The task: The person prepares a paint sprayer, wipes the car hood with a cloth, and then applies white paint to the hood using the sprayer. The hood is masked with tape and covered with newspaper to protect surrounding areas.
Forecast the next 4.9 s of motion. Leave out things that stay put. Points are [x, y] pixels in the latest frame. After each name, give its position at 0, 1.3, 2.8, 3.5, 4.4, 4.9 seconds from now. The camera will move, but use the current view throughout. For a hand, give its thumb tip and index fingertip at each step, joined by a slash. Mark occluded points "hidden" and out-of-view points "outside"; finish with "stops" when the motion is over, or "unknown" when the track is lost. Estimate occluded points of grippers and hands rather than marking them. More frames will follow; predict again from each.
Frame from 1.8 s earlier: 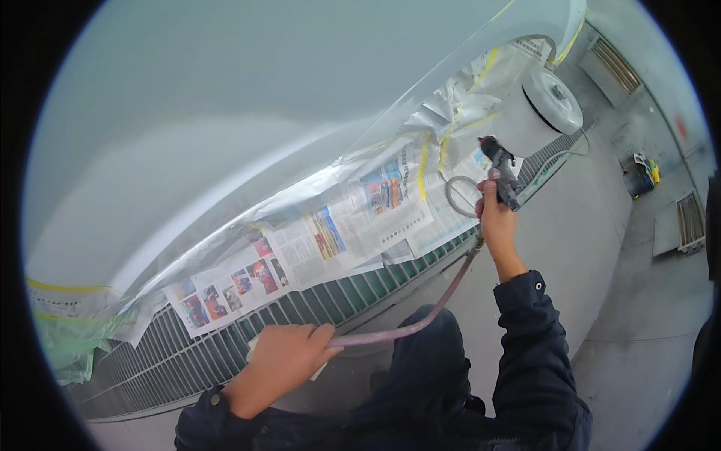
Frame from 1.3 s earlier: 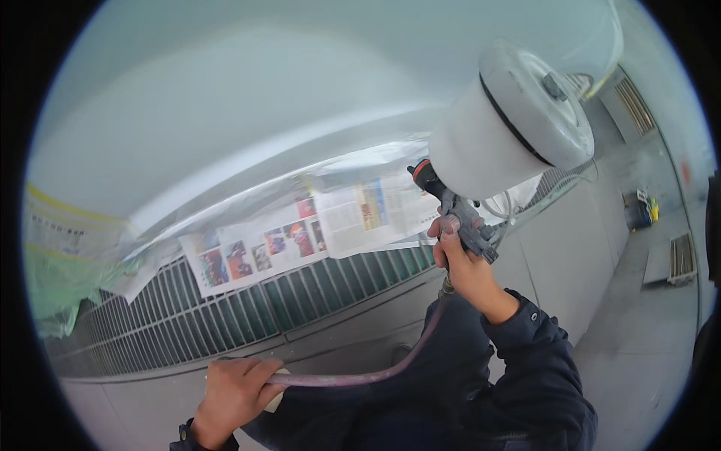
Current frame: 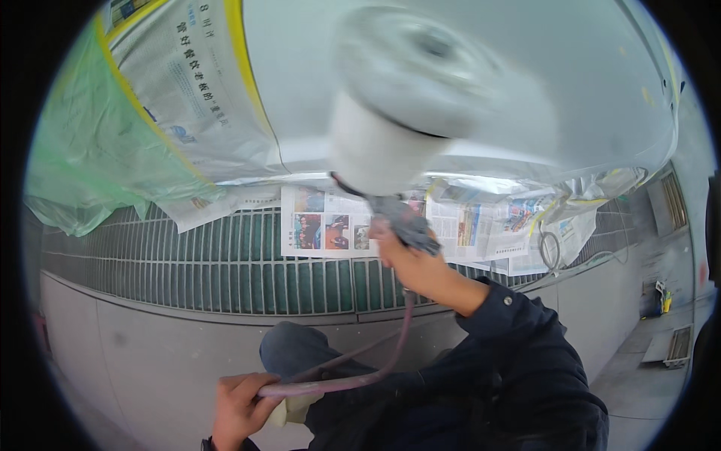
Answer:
paint spray gun with white cup: [383, 171] [611, 217] [586, 185] [266, 134] [622, 185] [633, 198]
purple air hose: [381, 373] [565, 318] [522, 357] [372, 387] [520, 389] [564, 357]
pale yellow wiping cloth: [293, 407] [512, 327] [381, 382] [275, 421] [384, 396] [458, 378]
left hand: [283, 394]/[277, 381] [521, 315]/[520, 300] [376, 375]/[378, 356] [251, 398]/[245, 387] [385, 390]/[388, 366] [464, 364]/[470, 343]
right hand: [374, 232]/[369, 226] [596, 237]/[589, 233] [567, 227]/[550, 228] [304, 216]/[303, 205] [588, 235]/[573, 213] [614, 231]/[601, 219]

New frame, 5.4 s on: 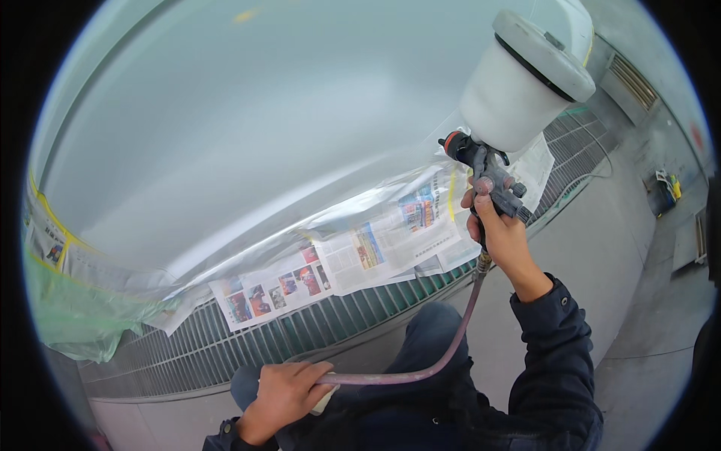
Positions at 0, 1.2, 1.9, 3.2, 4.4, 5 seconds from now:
paint spray gun with white cup: [498, 133] [591, 106] [484, 99] [85, 291] [212, 127] [450, 71]
purple air hose: [435, 369] [526, 275] [443, 372] [185, 424] [242, 439] [355, 407]
pale yellow wiping cloth: [323, 399] [429, 346] [296, 404] [180, 436] [202, 416] [249, 399]
left hand: [333, 385]/[328, 367] [447, 324]/[437, 313] [305, 396]/[298, 373] [163, 419]/[164, 411] [204, 405]/[198, 385] [265, 383]/[262, 362]
right hand: [480, 190]/[469, 184] [573, 134]/[569, 134] [477, 176]/[465, 168] [105, 331]/[110, 317] [211, 245]/[231, 236] [422, 159]/[417, 153]

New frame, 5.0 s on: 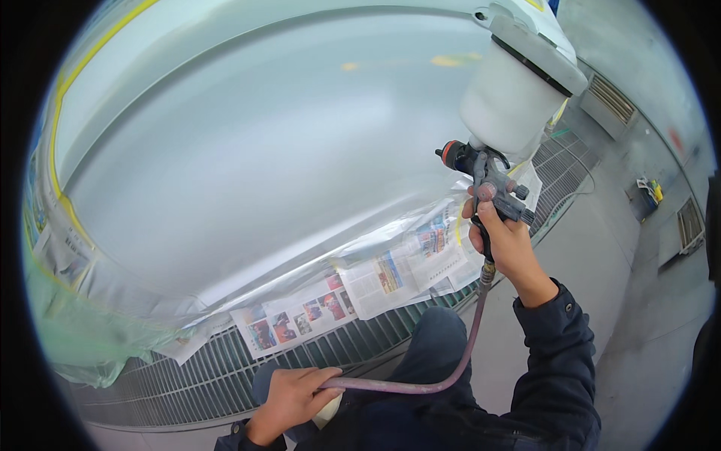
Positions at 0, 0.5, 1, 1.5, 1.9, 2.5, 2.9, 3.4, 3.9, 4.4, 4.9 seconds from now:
paint spray gun with white cup: [498, 138] [541, 128] [566, 127] [593, 125] [584, 106] [539, 95] [455, 101] [222, 176] [83, 288] [95, 204] [298, 91]
purple air hose: [446, 383] [504, 332] [539, 293] [549, 266] [562, 270] [532, 319] [453, 383] [307, 450] outside outside [326, 450]
pale yellow wiping cloth: [327, 410] [385, 379] [444, 347] [478, 328] [472, 335] [403, 373] [325, 413] [246, 449] outside outside [254, 443]
left hand: [342, 392]/[338, 372] [408, 355]/[403, 339] [462, 320]/[455, 309] [492, 303]/[485, 293] [484, 311]/[478, 297] [405, 357]/[403, 336] [321, 399]/[317, 377] [239, 434]/[230, 416] [203, 450]/[200, 441] [208, 446]/[204, 435] [248, 428]/[244, 410]
right hand: [482, 197]/[471, 193] [528, 171]/[521, 170] [554, 160]/[550, 159] [578, 146]/[573, 148] [573, 136]/[567, 141] [534, 156]/[525, 154] [456, 189]/[441, 180] [244, 293]/[247, 263] [128, 349]/[130, 332] [133, 302]/[141, 289] [293, 226]/[301, 206]

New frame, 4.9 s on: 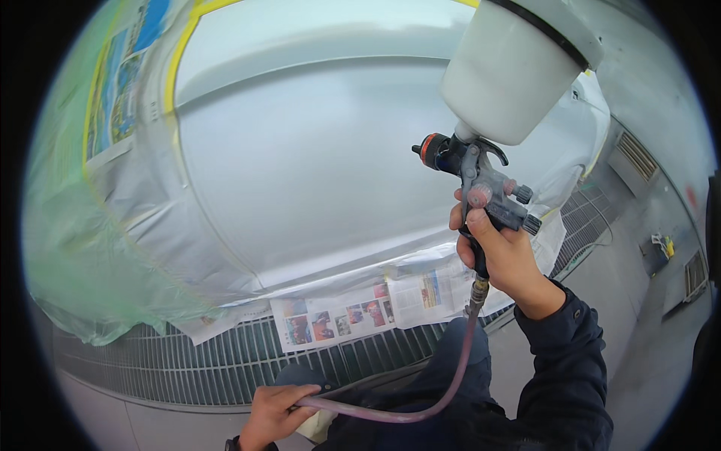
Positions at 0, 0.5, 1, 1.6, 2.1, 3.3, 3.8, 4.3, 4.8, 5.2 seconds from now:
paint spray gun with white cup: [487, 122] [558, 133] [587, 140] [613, 148] [623, 150] [617, 124] [596, 110] [548, 94] [410, 82] [144, 162]
purple air hose: [437, 408] [507, 366] [558, 326] [589, 301] [597, 288] [601, 272] [591, 297] [537, 346] [404, 417] [312, 443]
pale yellow wiping cloth: [317, 425] [378, 397] [450, 374] [510, 346] [539, 330] [542, 323] [496, 348] [394, 401] [285, 436] [241, 450]
left hand: [313, 409]/[314, 389] [381, 381]/[386, 360] [462, 354]/[460, 334] [523, 326]/[518, 312] [550, 308]/[544, 297] [544, 305]/[542, 289] [493, 332]/[495, 308] [389, 386]/[387, 362] [275, 417]/[273, 396] [218, 431]/[217, 414]
right hand: [470, 205]/[457, 197] [543, 192]/[535, 184] [575, 184]/[568, 179] [600, 180]/[596, 178] [609, 176]/[605, 177] [607, 153]/[599, 153] [589, 158]/[581, 157] [543, 168]/[531, 168] [407, 202]/[399, 191] [185, 274]/[187, 239]

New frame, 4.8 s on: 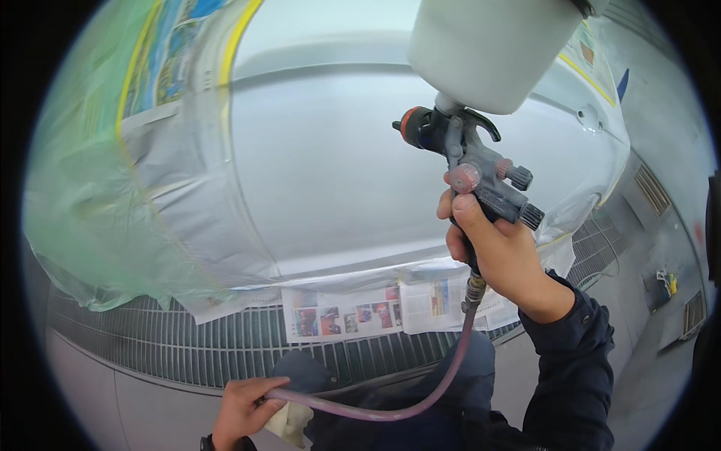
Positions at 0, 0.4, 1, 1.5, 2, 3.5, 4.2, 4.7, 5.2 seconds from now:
paint spray gun with white cup: [467, 92] [209, 117] [330, 73] [526, 102] [577, 121] [608, 121] [627, 130] [620, 120] [600, 106]
purple air hose: [426, 404] [327, 427] [328, 412] [420, 402] [524, 346] [649, 202] [654, 200] stops
pale yellow wiping cloth: [291, 422] [240, 434] [245, 430] [290, 420] [366, 394] [624, 269] [641, 242] [642, 248] [639, 283]
left hand: [283, 402]/[284, 380] [219, 411]/[220, 394] [230, 409]/[230, 392] [287, 401]/[291, 379] [374, 373]/[380, 350] [611, 269]/[602, 257] [632, 241]/[623, 233] [631, 247]/[623, 238] [623, 283]/[615, 266]
right hand: [455, 195]/[446, 186] [234, 234]/[237, 202] [299, 183]/[305, 173] [486, 177]/[473, 169] [555, 172]/[547, 170] [611, 141]/[604, 147] [626, 150]/[623, 154] [624, 142]/[620, 146] [613, 126]/[604, 131]

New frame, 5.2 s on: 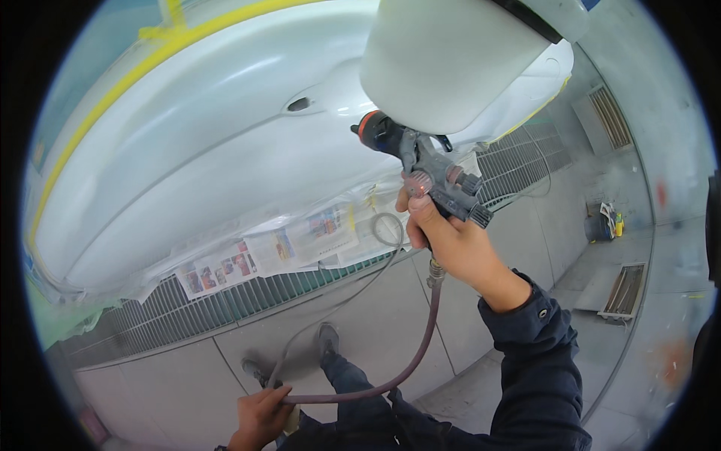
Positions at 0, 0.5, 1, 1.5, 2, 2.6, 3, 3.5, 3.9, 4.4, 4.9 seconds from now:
paint spray gun with white cup: [426, 110] [230, 172] [88, 267] [56, 305] [43, 294] [56, 254] [105, 185] [387, 68] [513, 71] [583, 96] [526, 42]
purple air hose: [403, 374] [309, 427] [199, 442] [157, 440] [150, 445] outside outside [357, 450] [447, 408] [512, 348] [479, 398]
pale yellow wiping cloth: [292, 419] [248, 441] [197, 450] hidden hidden hidden hidden [239, 442] [268, 444] [315, 444] [295, 441]
left hand: [291, 404]/[288, 390] [244, 428]/[237, 416] [194, 440]/[187, 428] outside/[165, 448] outside/[159, 444] [175, 446]/[167, 436] [193, 442]/[185, 431] [247, 435]/[243, 421] [299, 421]/[296, 406] [372, 390]/[369, 368] [306, 415]/[304, 396]
right hand: [412, 194]/[402, 180] [236, 277]/[249, 261] [110, 327]/[125, 327] [75, 348]/[78, 335] [64, 340]/[67, 327] [90, 327]/[102, 325] [134, 302]/[152, 291] [360, 208]/[357, 197] [497, 158]/[482, 154] [562, 146]/[553, 141] [517, 133]/[500, 131]

